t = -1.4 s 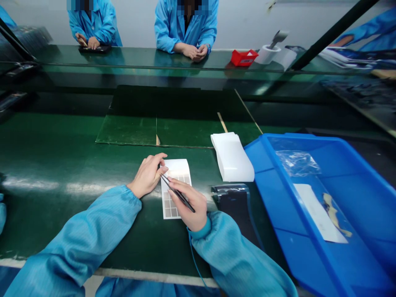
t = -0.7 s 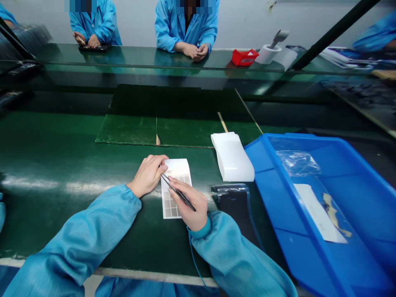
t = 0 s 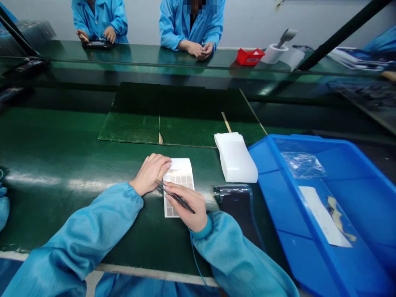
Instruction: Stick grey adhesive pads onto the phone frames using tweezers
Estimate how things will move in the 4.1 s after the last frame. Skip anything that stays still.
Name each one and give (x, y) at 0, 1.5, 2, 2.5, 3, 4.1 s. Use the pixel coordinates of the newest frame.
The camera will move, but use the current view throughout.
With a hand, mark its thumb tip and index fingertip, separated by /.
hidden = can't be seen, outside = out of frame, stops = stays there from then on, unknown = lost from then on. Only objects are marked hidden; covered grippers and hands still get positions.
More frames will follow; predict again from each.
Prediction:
left hand: (170, 163)/(171, 164) (170, 163)/(171, 165) (171, 164)/(171, 165) (161, 170)/(169, 163) (168, 163)/(158, 178) (165, 165)/(157, 181)

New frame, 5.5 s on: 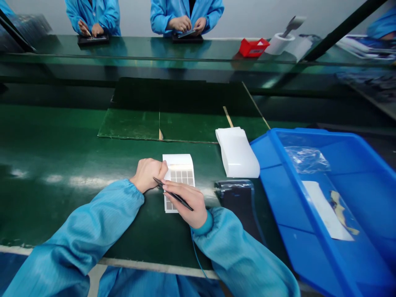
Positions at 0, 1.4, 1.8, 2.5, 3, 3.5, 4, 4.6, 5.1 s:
black tweezers: (174, 195) (183, 193) (182, 193) (182, 189) stops
left hand: (164, 160)/(157, 174) (172, 162)/(161, 175) (171, 162)/(161, 173) (169, 160)/(165, 169) (169, 161)/(166, 169) (169, 161)/(165, 170) (169, 160)/(163, 169) (169, 159)/(161, 172) (169, 159)/(161, 173)
right hand: (167, 193)/(162, 188) (175, 189)/(173, 183) (174, 190)/(171, 183) (175, 187)/(172, 179) stops

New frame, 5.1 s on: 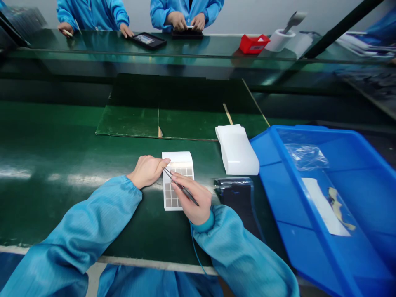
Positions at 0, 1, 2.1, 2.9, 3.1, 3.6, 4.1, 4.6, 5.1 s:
black tray with phone frame: (187, 34) (187, 34) (187, 34) (187, 34) (187, 34) (187, 34) (187, 34) (187, 34) (197, 89)
left hand: (168, 158)/(160, 172) (167, 157)/(159, 173) (167, 157)/(158, 173) (167, 157)/(158, 172) (167, 158)/(158, 172) (168, 158)/(160, 171) (168, 159)/(159, 172) (166, 159)/(158, 173) (168, 113)/(167, 105)
right hand: (174, 185)/(171, 178) (174, 185)/(170, 179) (174, 185)/(171, 178) (174, 186)/(170, 178) (173, 186)/(170, 179) (174, 185)/(171, 178) (174, 185)/(171, 178) (175, 185)/(173, 177) (182, 184)/(179, 177)

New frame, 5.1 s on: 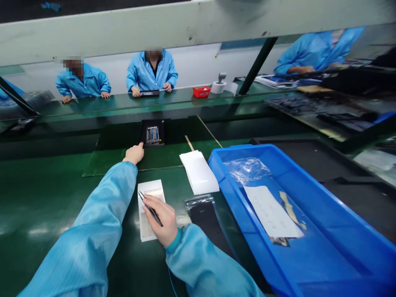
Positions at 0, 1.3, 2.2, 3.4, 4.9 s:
black tweezers: (151, 210) (213, 219) (159, 210) (164, 211) (166, 211)
black tray with phone frame: (152, 134) (91, 206) (111, 238) stops
left hand: (143, 150)/(142, 144) (87, 178)/(90, 172) (144, 208)/(148, 200) (146, 210)/(146, 205) (144, 206)/(145, 205)
right hand: (147, 208)/(142, 202) (206, 210)/(201, 209) (148, 215)/(152, 213) (153, 217)/(156, 212) (154, 215)/(158, 211)

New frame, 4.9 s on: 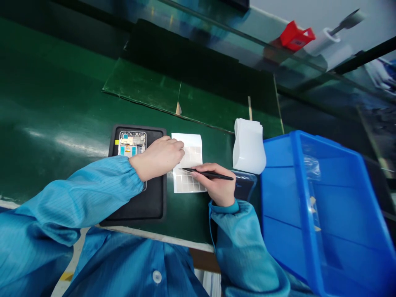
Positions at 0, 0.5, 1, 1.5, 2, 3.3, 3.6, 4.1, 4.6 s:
black tweezers: (209, 174) (205, 174) (204, 174) (212, 174) (218, 173) (222, 172) (221, 170) (180, 165) (178, 162)
black tray with phone frame: (136, 175) (136, 175) (136, 175) (136, 175) (136, 175) (135, 175) (141, 180) (160, 195) (160, 192)
grey adhesive pad: hidden hidden hidden (184, 170) (186, 167) (190, 164) (188, 166) (155, 167) (152, 164)
left hand: (177, 158)/(178, 157) (177, 159)/(179, 156) (176, 158)/(178, 156) (176, 157)/(179, 156) (187, 164)/(187, 164) (148, 126)/(147, 121) (132, 133)/(129, 133) (142, 151)/(142, 147) (140, 167)/(143, 165)
right hand: (191, 172)/(196, 170) (188, 172)/(193, 170) (189, 172)/(193, 169) (194, 170)/(200, 168) (199, 170)/(205, 168) (203, 167)/(208, 166) (201, 166)/(209, 165) (159, 167)/(168, 164) (159, 166)/(166, 162)

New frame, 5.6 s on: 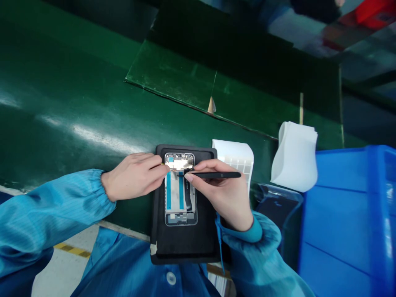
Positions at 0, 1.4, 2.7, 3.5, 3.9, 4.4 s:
left hand: (164, 174)/(164, 171) (164, 174)/(164, 171) (163, 173)/(164, 171) (168, 183)/(172, 174) (165, 181)/(172, 172) (160, 191)/(171, 174)
right hand: (186, 175)/(194, 169) (187, 174)/(195, 170) (186, 174)/(195, 169) (187, 174)/(194, 170) (192, 174)/(199, 170) (195, 172)/(202, 167)

